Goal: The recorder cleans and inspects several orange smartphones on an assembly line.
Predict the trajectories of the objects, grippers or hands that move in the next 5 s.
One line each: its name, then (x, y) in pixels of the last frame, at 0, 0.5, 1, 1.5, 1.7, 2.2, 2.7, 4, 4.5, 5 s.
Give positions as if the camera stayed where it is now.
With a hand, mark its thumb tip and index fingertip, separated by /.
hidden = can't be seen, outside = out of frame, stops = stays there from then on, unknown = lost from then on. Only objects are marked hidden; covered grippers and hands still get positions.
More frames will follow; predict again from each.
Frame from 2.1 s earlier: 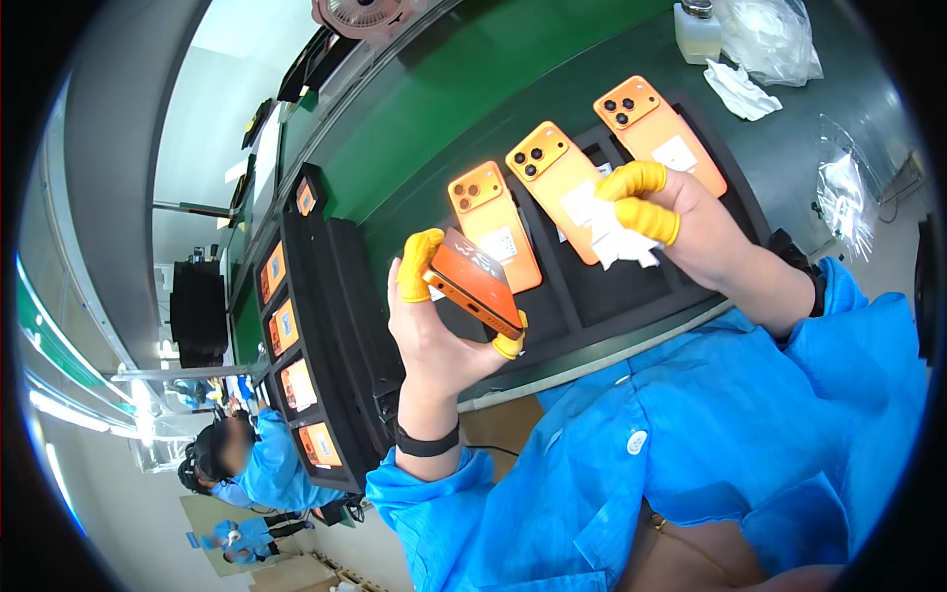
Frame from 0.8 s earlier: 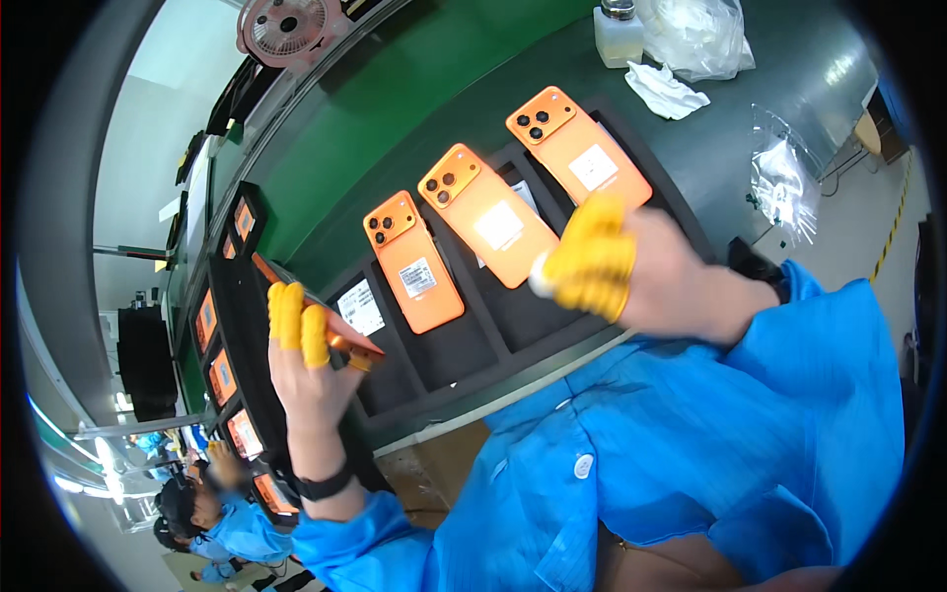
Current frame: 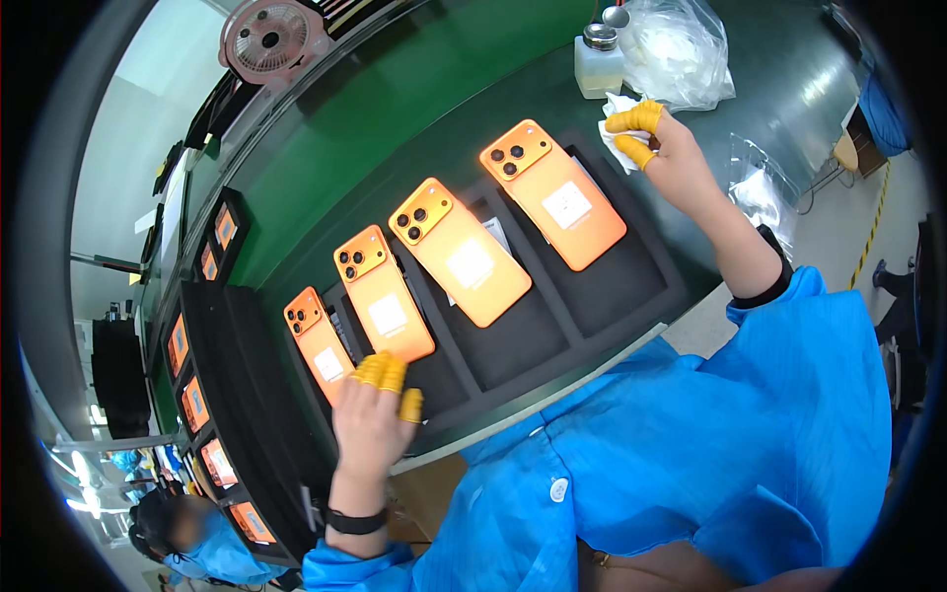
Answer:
orange smartphone: (460, 253) (460, 253) (460, 253) (460, 253) (460, 253) (460, 253) (460, 253) (449, 271) (445, 279) (441, 284)
orange smartphone: (555, 195) (555, 195) (555, 195) (555, 195) (555, 195) (555, 195) (555, 195) (546, 216) (529, 233) (525, 236)
white cleaning wipe: (617, 141) (603, 170) (602, 177) (585, 173) (501, 176) (550, 209) (624, 127) (639, 140) stops
left hand: (408, 396)/(398, 362) (527, 352)/(445, 293) (501, 347)/(443, 304) (510, 360)/(481, 321) (521, 361)/(513, 319) (521, 360)/(507, 314) (503, 334)/(481, 307) (511, 329)/(433, 288) (514, 351)/(439, 300) (512, 359)/(435, 306)
right hand: (619, 145)/(609, 130) (607, 157)/(598, 144) (612, 169)/(602, 157) (590, 181)/(579, 156) (526, 194)/(509, 174) (554, 208)/(543, 197) (627, 174)/(616, 137) (581, 270)/(591, 199) (574, 319)/(553, 243) (570, 324)/(547, 250)

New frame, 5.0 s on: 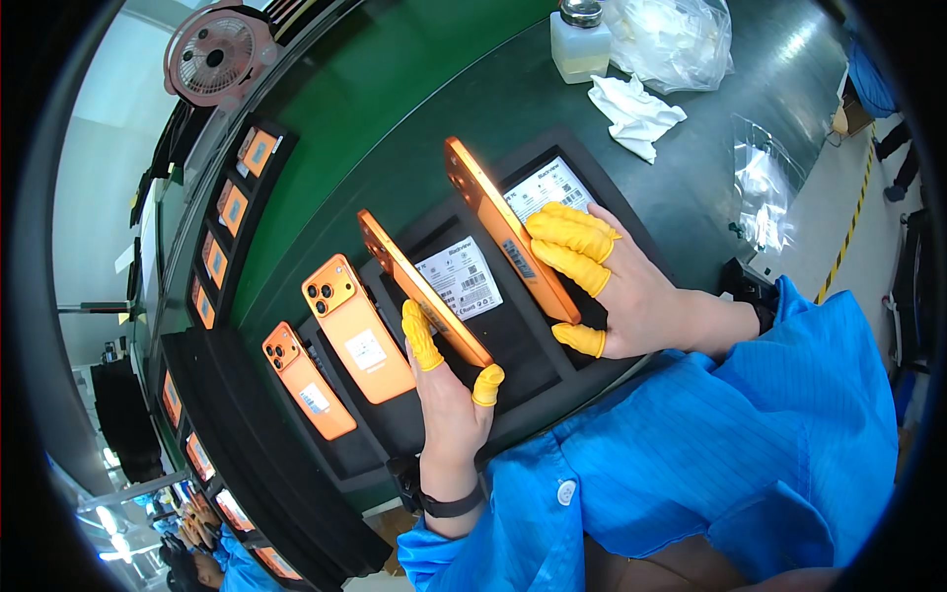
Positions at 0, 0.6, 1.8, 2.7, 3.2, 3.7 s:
orange smartphone: (423, 290) (437, 281) (433, 287) (409, 294) stops
left hand: (505, 367)/(418, 314) (502, 352)/(420, 315) (435, 347)/(392, 330) (474, 359)/(380, 339) (463, 366)/(377, 341) (480, 363)/(383, 343)
right hand: (566, 327)/(536, 248) (581, 276)/(578, 210) (551, 221)/(553, 178) (553, 230)/(539, 196) (551, 234)/(534, 200) (550, 239)/(535, 204)

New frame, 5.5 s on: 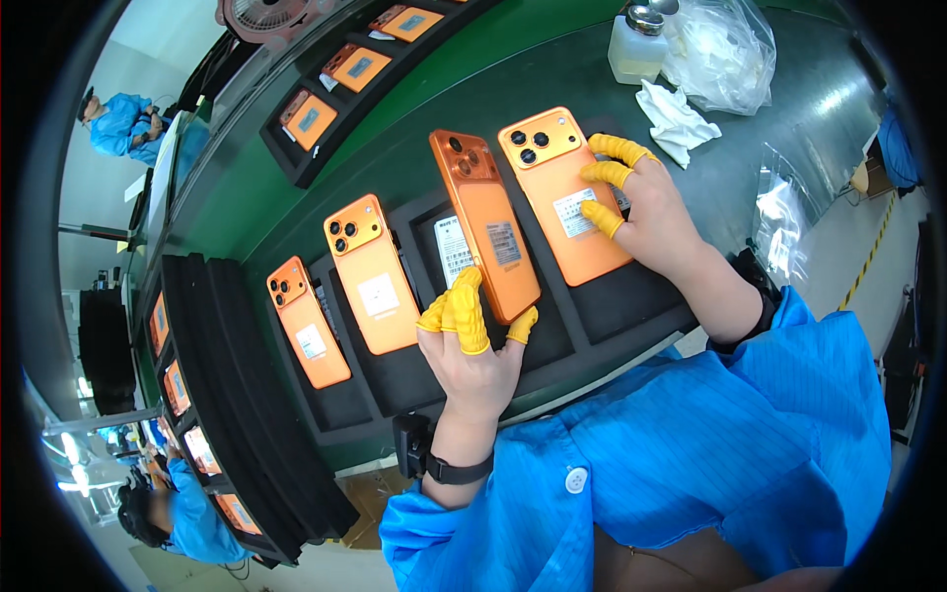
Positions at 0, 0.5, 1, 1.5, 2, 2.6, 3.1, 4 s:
white cleaning wipe: hidden (670, 115) (669, 117) (638, 19) (570, 65) (442, 177) (552, 139) (450, 124)
left hand: (524, 314)/(467, 275) (521, 315)/(488, 277) (525, 311)/(491, 275) (524, 312)/(494, 274) (529, 304)/(489, 274) (523, 309)/(485, 282) (526, 320)/(489, 289) (533, 327)/(511, 298)

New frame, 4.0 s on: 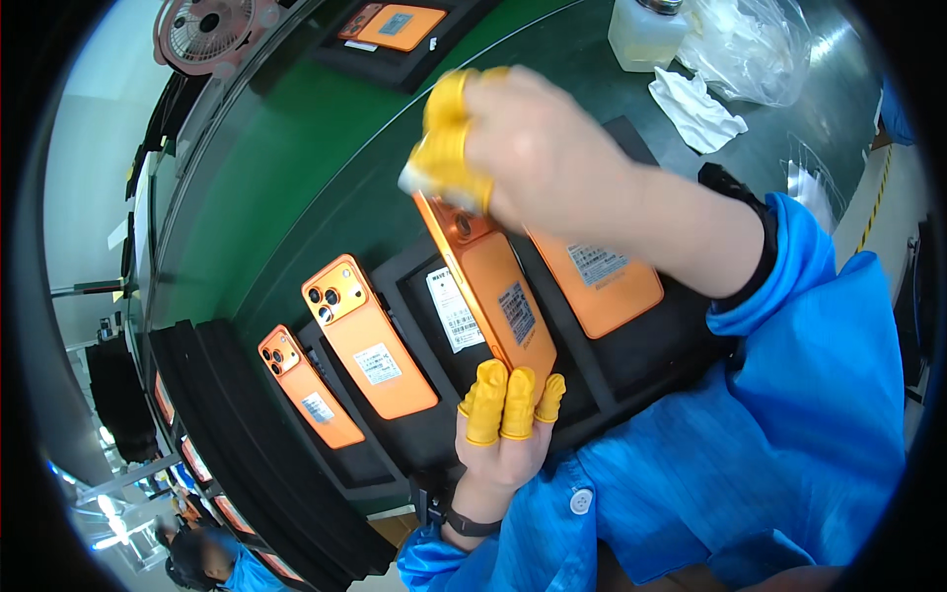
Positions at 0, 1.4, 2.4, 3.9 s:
orange smartphone: (367, 337) (367, 337) (367, 337) (400, 327)
orange smartphone: (493, 289) (471, 295) (466, 283) (482, 302)
white cleaning wipe: (417, 179) (504, 80) hidden (359, 186)
left hand: (548, 381)/(521, 369) (507, 394)/(436, 377) (530, 388)/(478, 349) (468, 404)/(390, 378)
right hand: (469, 201)/(446, 181) (534, 73)/(517, 46) outside (351, 159)/(339, 127)

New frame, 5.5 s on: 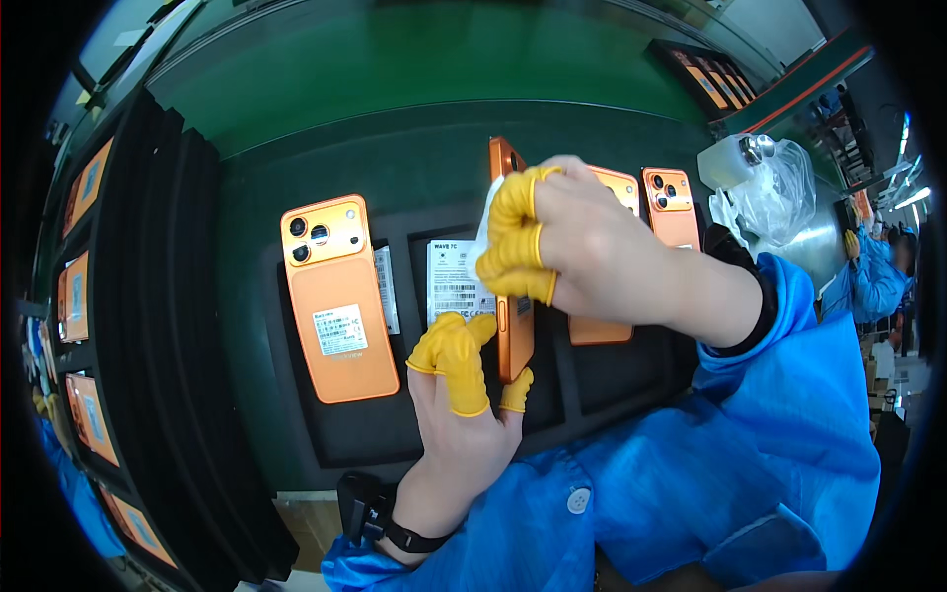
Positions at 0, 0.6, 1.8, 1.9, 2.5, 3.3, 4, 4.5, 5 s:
orange smartphone: (337, 300) (337, 300) (339, 298) (339, 299) (348, 294) (360, 292) (344, 299) (345, 294) (336, 294)
orange smartphone: (512, 266) (515, 264) (487, 258) stops
white cleaning wipe: (487, 225) (488, 216) (609, 92) (599, 89) (475, 119) (436, 145) (717, 214) hidden hidden
left hand: (516, 375)/(456, 315) (519, 376)/(479, 317) (391, 384)/(309, 363) (393, 385)/(314, 365) (397, 378)/(330, 342) (399, 379)/(360, 336) (391, 375)/(289, 333) (362, 331)/(287, 285) (379, 344)/(283, 298)
right hand: (504, 291)/(489, 278) (511, 267)/(503, 255) (645, 79)/(643, 67) (632, 71)/(632, 59) (496, 76)/(492, 56) (456, 96)/(448, 83) (731, 236)/(732, 220) (695, 213)/(698, 187) (695, 222)/(698, 196)

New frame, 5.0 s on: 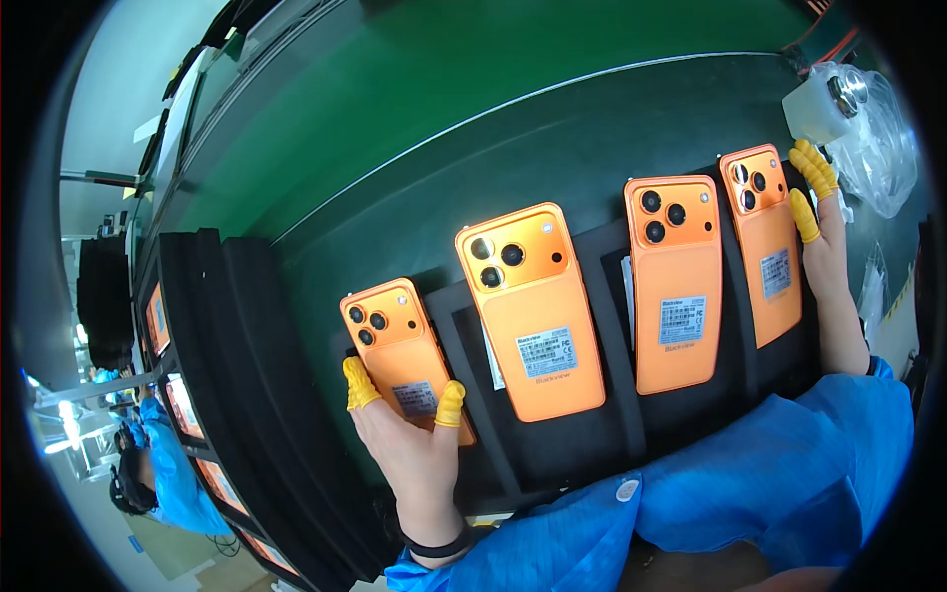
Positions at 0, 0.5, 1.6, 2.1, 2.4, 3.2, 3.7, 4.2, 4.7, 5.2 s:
orange smartphone: (675, 286) (675, 286) (660, 271) (657, 268) (653, 267) (691, 308) (701, 311) (673, 270) (666, 250) (657, 246)
orange smartphone: (767, 247) (767, 247) (739, 234) (759, 241) (761, 241) (801, 268) (805, 270) (781, 252) (761, 243) (762, 243)
left hand: (456, 387)/(358, 367) (443, 388)/(356, 370) (664, 293)/(608, 268) (660, 287)/(599, 258) (659, 277)/(599, 260) (679, 324)/(608, 270) (679, 331)/(634, 298) (667, 298)/(578, 243) (643, 296)/(575, 275) (650, 332)/(603, 324)
right hand: (795, 192)/(794, 154) (781, 197)/(785, 156) (729, 159)/(730, 128) (740, 187)/(741, 126) (744, 211)/(739, 127) (783, 256)/(794, 129) (801, 281)/(793, 138) (763, 232)/(776, 130) (761, 235)/(786, 181) (749, 294)/(781, 238)

